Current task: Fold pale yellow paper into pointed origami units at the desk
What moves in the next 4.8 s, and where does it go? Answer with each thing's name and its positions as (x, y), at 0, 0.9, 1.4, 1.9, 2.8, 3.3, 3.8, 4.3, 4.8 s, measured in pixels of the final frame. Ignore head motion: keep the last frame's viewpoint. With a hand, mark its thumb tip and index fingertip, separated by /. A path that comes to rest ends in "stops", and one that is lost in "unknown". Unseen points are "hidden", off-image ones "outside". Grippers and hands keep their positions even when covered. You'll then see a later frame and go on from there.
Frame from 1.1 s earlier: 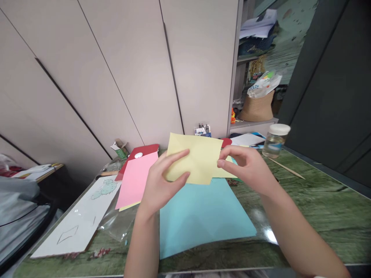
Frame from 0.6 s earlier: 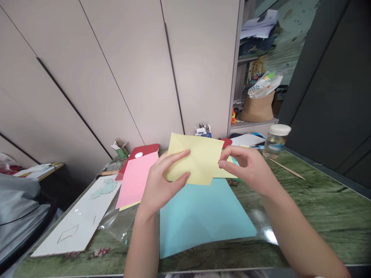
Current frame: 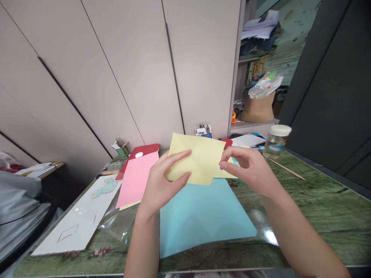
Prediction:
right hand: (220, 163)/(225, 168) (223, 164)/(226, 167) (220, 162)/(223, 168) (220, 162)/(224, 168) (221, 161)/(224, 166) (222, 162)/(224, 166) (221, 162)/(223, 166) (224, 162)/(226, 166) (227, 156)/(228, 160)

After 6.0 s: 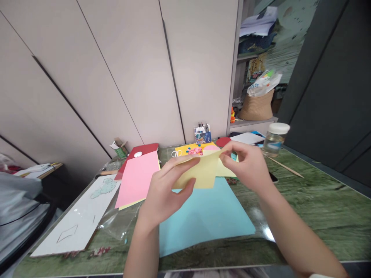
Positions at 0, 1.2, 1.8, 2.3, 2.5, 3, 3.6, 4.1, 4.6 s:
small pale yellow paper square: (198, 169) (171, 150) (159, 142) (184, 174) (183, 173) (187, 175) stops
large pale yellow paper sheet: (225, 168) (225, 168) (225, 168) (225, 168) (225, 168) (225, 168) (225, 168) (212, 164) (213, 164)
left hand: (190, 176)/(199, 160) (171, 162)/(169, 144) (160, 155)/(155, 139) (188, 184)/(183, 173) (187, 183)/(182, 172) (191, 184)/(188, 173) (189, 183)/(186, 173) (185, 182)/(183, 172) (188, 183)/(185, 173)
right hand: (223, 159)/(223, 161) (220, 152)/(222, 155) (215, 165)/(212, 164) (220, 194)/(218, 191) (220, 191)/(217, 188) (268, 239)/(262, 243) (203, 203)/(199, 206) (207, 186)/(203, 185) (210, 178)/(210, 176)

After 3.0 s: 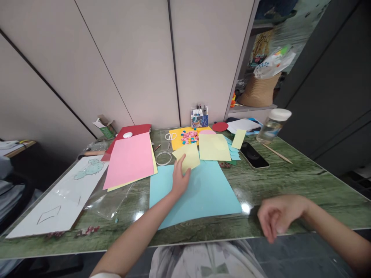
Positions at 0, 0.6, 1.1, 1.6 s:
right hand: (271, 222)/(261, 224) (203, 187)/(197, 189) (207, 170)/(202, 169) (210, 161)/(209, 159)

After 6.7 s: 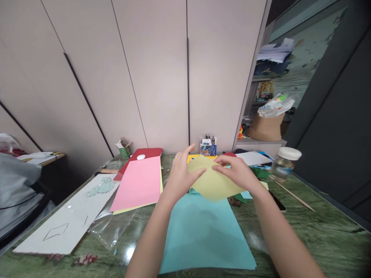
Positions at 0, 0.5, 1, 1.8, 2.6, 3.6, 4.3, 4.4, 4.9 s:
large pale yellow paper sheet: (214, 178) (208, 163) (231, 146) (210, 153) (242, 182) (227, 210) (234, 213) (232, 214) (248, 205)
stack of light blue paper: (204, 230) (204, 230) (201, 233) (208, 242) (201, 235) (201, 237) (201, 239) (200, 239) (211, 243)
left hand: (202, 168)/(195, 146) (184, 156)/(182, 146) (215, 246)/(221, 219) (228, 272)/(235, 237) (180, 197)/(177, 192) (162, 204)/(164, 203) (169, 211)/(166, 205) (170, 214)/(164, 202) (181, 225)/(183, 220)
right hand: (215, 166)/(214, 167) (231, 159)/(230, 164) (254, 152)/(252, 155) (235, 153)/(233, 157) (252, 184)/(247, 183) (244, 210)/(240, 209) (249, 214)/(245, 212) (248, 215)/(244, 213) (267, 204)/(263, 201)

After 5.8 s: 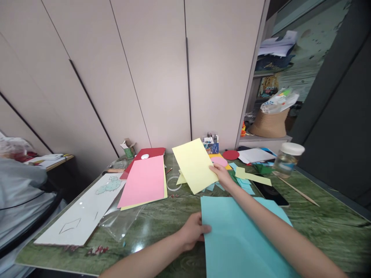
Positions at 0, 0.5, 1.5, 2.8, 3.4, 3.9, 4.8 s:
large pale yellow paper sheet: (195, 165) (189, 169) (211, 156) (214, 153) (216, 152) (213, 150) (208, 173)
stack of light blue paper: (249, 239) (257, 240) (260, 235) stops
stack of pink and yellow paper: (144, 181) (144, 181) (148, 175) (176, 217) (170, 216) (171, 220) (171, 220)
clear plastic sleeve: (119, 222) (119, 222) (119, 219) (111, 221) stops
left hand: (215, 230)/(213, 221) (223, 227)/(221, 223) (146, 189)/(153, 181) (204, 245)/(208, 232) (184, 260)/(188, 255) (193, 190)/(199, 192) (183, 152)/(179, 141)
right hand: (208, 167)/(207, 167) (203, 168)/(202, 169) (222, 161)/(220, 160) (224, 161)/(222, 160) (226, 160)/(224, 159) (224, 157)/(223, 158) (236, 162)/(235, 147)

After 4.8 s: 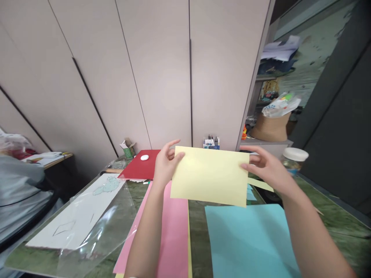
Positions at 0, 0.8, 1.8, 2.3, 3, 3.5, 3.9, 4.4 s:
large pale yellow paper sheet: (210, 176) (215, 149) (223, 181) (223, 180) (224, 182) (224, 182) (222, 179) (226, 182)
left hand: (184, 153)/(180, 142) (215, 158)/(208, 144) (214, 162)/(206, 147) (214, 163)/(208, 151) (215, 165)/(207, 151) (213, 164)/(205, 149) (208, 160)/(205, 156) (212, 165)/(215, 162)
right hand: (239, 165)/(239, 150) (215, 163)/(214, 145) (230, 160)/(230, 152) (230, 161)/(231, 153) (231, 163)/(233, 156) (230, 162)/(233, 155) (230, 157)/(233, 151) (234, 159)/(238, 151)

